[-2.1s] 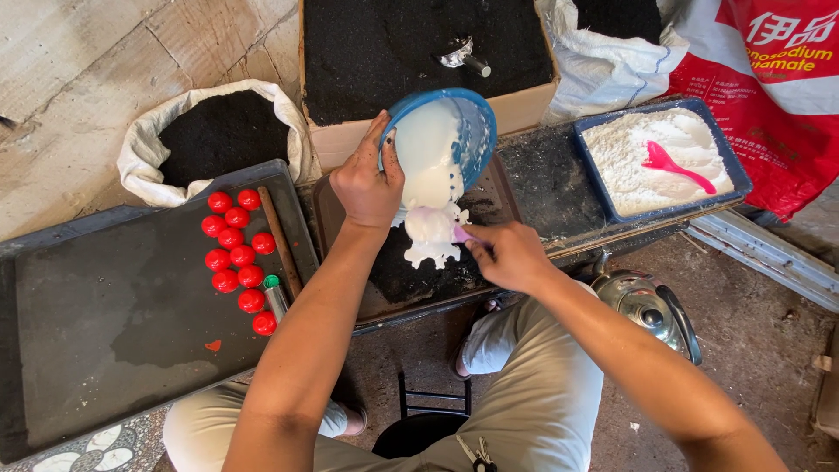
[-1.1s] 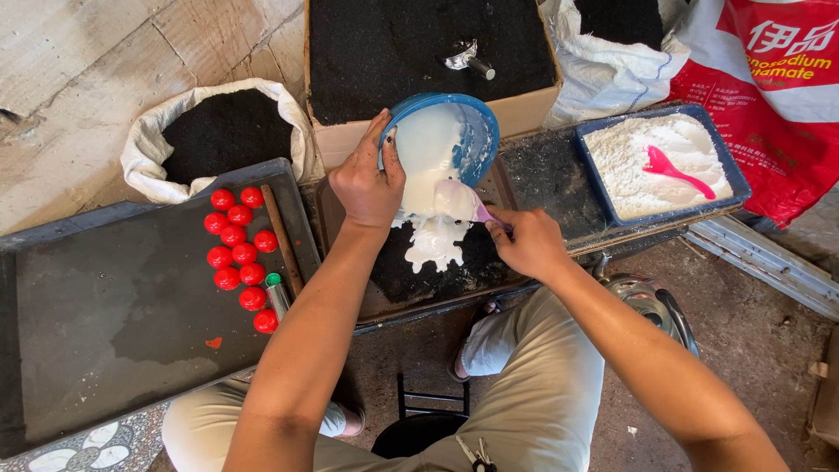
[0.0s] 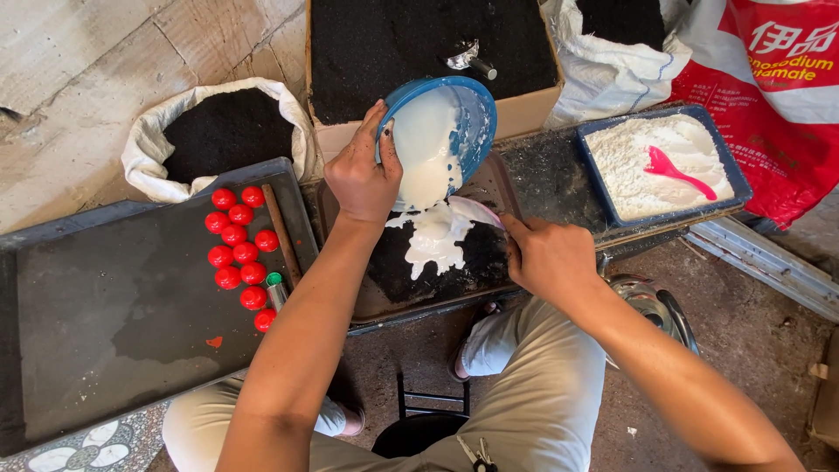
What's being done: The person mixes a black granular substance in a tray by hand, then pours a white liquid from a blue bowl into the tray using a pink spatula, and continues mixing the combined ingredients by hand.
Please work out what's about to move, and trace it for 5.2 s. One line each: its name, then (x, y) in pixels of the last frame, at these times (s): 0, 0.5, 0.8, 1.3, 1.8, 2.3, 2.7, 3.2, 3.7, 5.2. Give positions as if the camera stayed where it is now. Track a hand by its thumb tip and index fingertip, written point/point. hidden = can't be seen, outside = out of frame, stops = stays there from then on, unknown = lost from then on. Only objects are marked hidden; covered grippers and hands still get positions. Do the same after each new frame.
blue plastic bowl: (437, 139) (432, 138) (427, 135) (422, 136) (422, 138) (431, 142) (441, 150) (442, 154) (442, 155) (455, 161)
light pink spatula: (489, 216) (479, 212) (479, 206) (472, 200) (470, 204) (473, 169) (449, 167) (453, 192) (450, 205) (467, 216)
left hand: (386, 127)/(384, 111) (384, 125)/(381, 110) (380, 121)/(375, 107) (378, 122)/(371, 109) (377, 123)/(371, 109) (387, 128)/(381, 115) (403, 135)/(402, 121) (401, 138)/(403, 123) (395, 137)/(399, 123) (413, 139)/(417, 126)
right hand: (512, 241)/(502, 220) (511, 244)/(500, 221) (511, 238)/(500, 215) (508, 231)/(497, 208) (499, 231)/(489, 208) (501, 197)/(488, 176) (492, 190)/(464, 168) (474, 200)/(459, 183) (463, 212)/(448, 197) (480, 225)/(470, 207)

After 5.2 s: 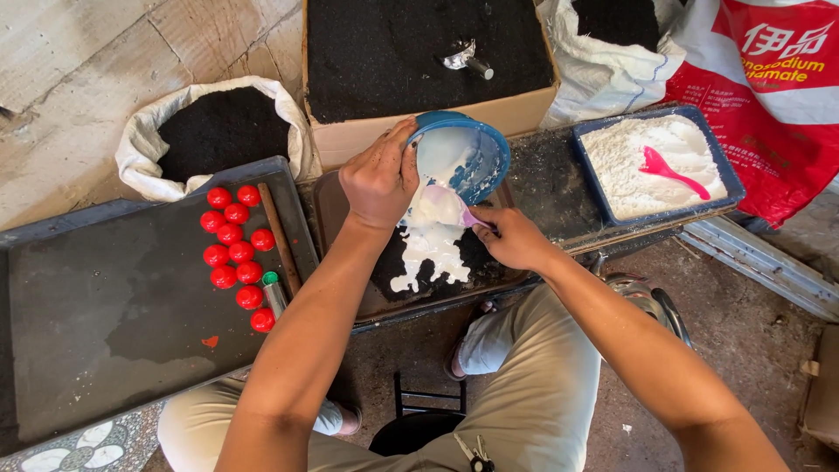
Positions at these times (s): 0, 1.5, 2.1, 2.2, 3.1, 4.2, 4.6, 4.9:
blue plastic bowl: (452, 161) (437, 146) (433, 146) (432, 146) (427, 146) (407, 159) (420, 172) (420, 192)
light pink spatula: (464, 216) (467, 214) (477, 207) (477, 206) (470, 203) (477, 175) (469, 162) (468, 184)
left hand: (410, 140)/(414, 127) (396, 128)/(394, 112) (393, 123)/(390, 109) (394, 122)/(390, 108) (390, 123)/(385, 108) (350, 132)/(347, 137) (367, 141)/(366, 148) (366, 166)/(365, 171)
right hand: (477, 225)/(467, 207) (503, 243)/(483, 215) (513, 240)/(495, 210) (513, 240)/(496, 210) (505, 235)/(486, 208) (499, 192)/(490, 168) (495, 165)/(489, 141) (500, 177)/(510, 156)

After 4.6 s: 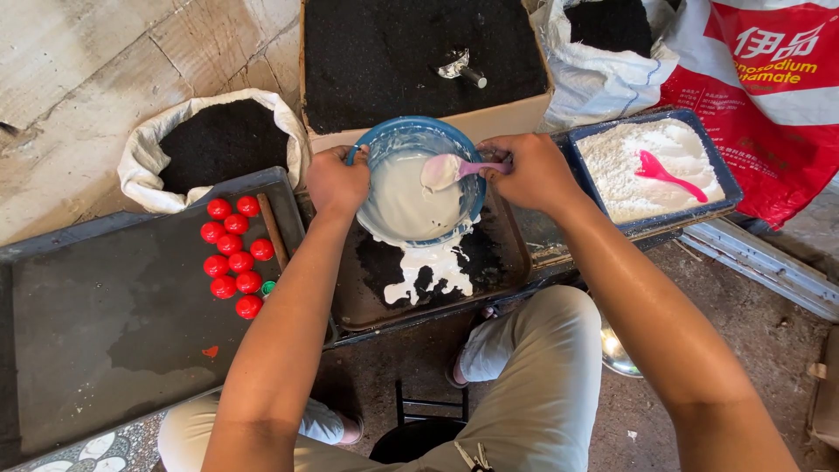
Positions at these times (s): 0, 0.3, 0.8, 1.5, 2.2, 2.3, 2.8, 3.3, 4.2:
blue plastic bowl: (416, 180) (416, 198) (422, 196) (428, 212) (473, 191) (490, 179) (485, 182) (452, 188) (545, 176)
light pink spatula: (463, 169) (462, 189) (466, 186) (471, 205) (514, 186) (531, 177) (522, 185) (489, 192) (576, 193)
pile of black granular mixture: (427, 269) (427, 269) (427, 269) (427, 269) (427, 269) (427, 269) (427, 269) (427, 269) (412, 240)
left hand: (363, 151)/(362, 157) (363, 174)/(362, 179) (369, 172)/(368, 176) (380, 186)/(372, 191) (417, 168)/(408, 170) (431, 157)/(422, 160) (429, 185)/(422, 185) (403, 199)/(397, 194) (365, 264)/(349, 249)
right hand: (489, 172)/(483, 149) (494, 184)/(504, 163) (501, 189)/(496, 182) (489, 208)/(490, 205) (521, 206)/(526, 207) (536, 197)/(540, 199) (525, 205)/(532, 211) (493, 215)/(497, 219) (465, 269)/(469, 238)

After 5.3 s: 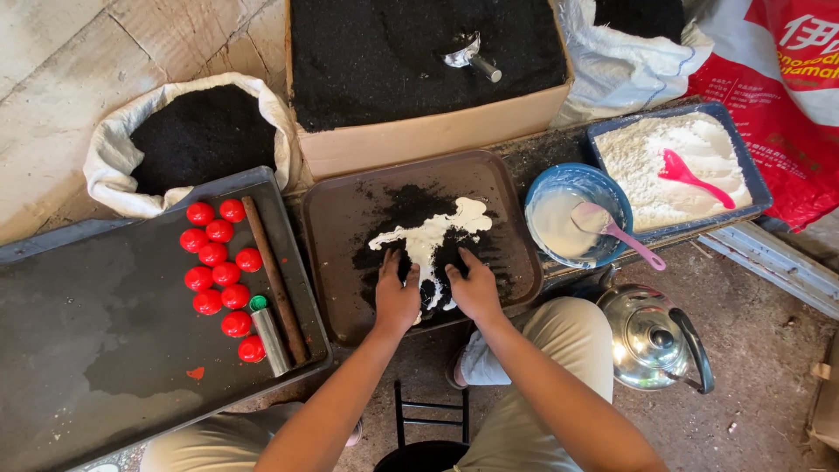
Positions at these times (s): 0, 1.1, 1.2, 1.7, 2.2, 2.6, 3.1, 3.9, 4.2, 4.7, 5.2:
pile of black granular mixture: (427, 249) (425, 254) (427, 255) (429, 253) (427, 255) (408, 251) (420, 265) (433, 257) (433, 255) (425, 262) (423, 261)
left hand: (413, 264)/(397, 252) (419, 246)/(423, 230) (414, 266)/(428, 251) (416, 260)/(378, 244) (435, 278)/(385, 241) (426, 285)/(401, 257) (403, 251)/(404, 229) (432, 235)/(427, 216) (405, 256)/(365, 246) (362, 336)/(372, 275) (392, 322)/(403, 253)
right hand: (449, 264)/(460, 249) (435, 238)/(424, 228) (447, 251)/(430, 240) (447, 225)/(468, 204) (443, 230)/(478, 203) (402, 248)/(424, 222) (441, 264)/(429, 229) (440, 243)/(433, 215) (446, 221)/(462, 200) (484, 306)/(462, 243) (455, 315)/(442, 236)

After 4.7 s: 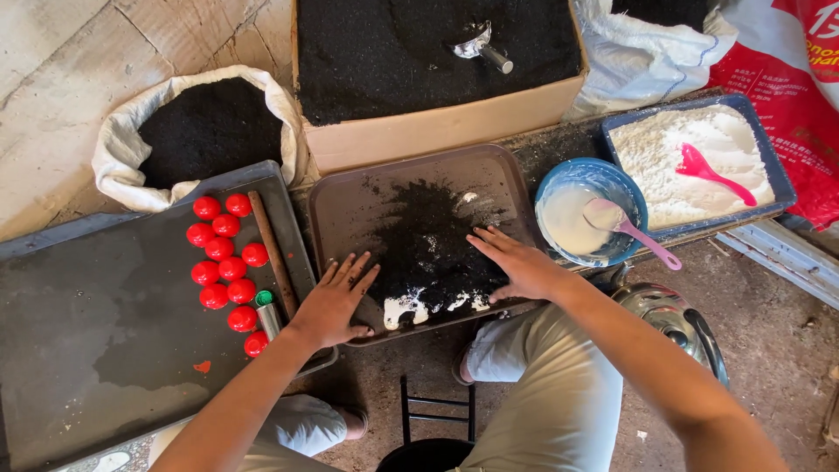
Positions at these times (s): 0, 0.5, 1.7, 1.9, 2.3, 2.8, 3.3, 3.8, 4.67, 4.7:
left hand: (368, 331)/(378, 270) (398, 318)/(410, 247) (420, 284)/(411, 238) (406, 315)/(411, 241) (415, 321)/(409, 245) (433, 305)/(412, 238) (424, 278)/(408, 239) (390, 300)/(391, 269) (415, 275)/(413, 261) (417, 276)/(416, 262)
right hand: (492, 303)/(469, 238) (462, 311)/(449, 231) (467, 302)/(452, 235) (487, 306)/(455, 237) (486, 310)/(461, 239) (448, 291)/(453, 229) (443, 275)/(455, 232) (469, 287)/(471, 229) (462, 259)/(454, 220) (463, 258)/(454, 217)

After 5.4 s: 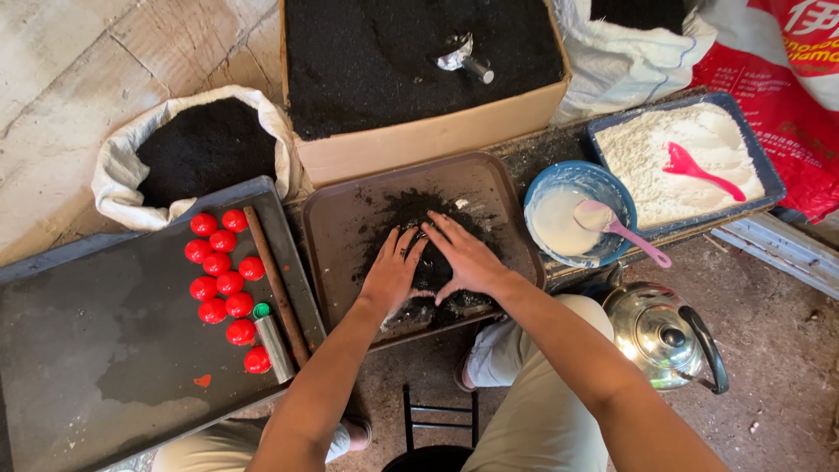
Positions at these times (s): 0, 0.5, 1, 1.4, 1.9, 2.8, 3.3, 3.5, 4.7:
left hand: (419, 293)/(425, 238) (408, 291)/(410, 260) (410, 282)/(408, 256) (413, 302)/(412, 249) (432, 279)/(406, 234) (421, 268)/(408, 256) (395, 262)/(360, 247) (400, 259)/(370, 249) (424, 274)/(425, 241)
right hand: (434, 307)/(424, 226) (443, 280)/(437, 248) (444, 277)/(440, 244) (435, 281)/(438, 245) (424, 258)/(431, 223) (443, 238)/(449, 247) (407, 220)/(412, 190) (396, 230)/(398, 210) (420, 280)/(430, 235)

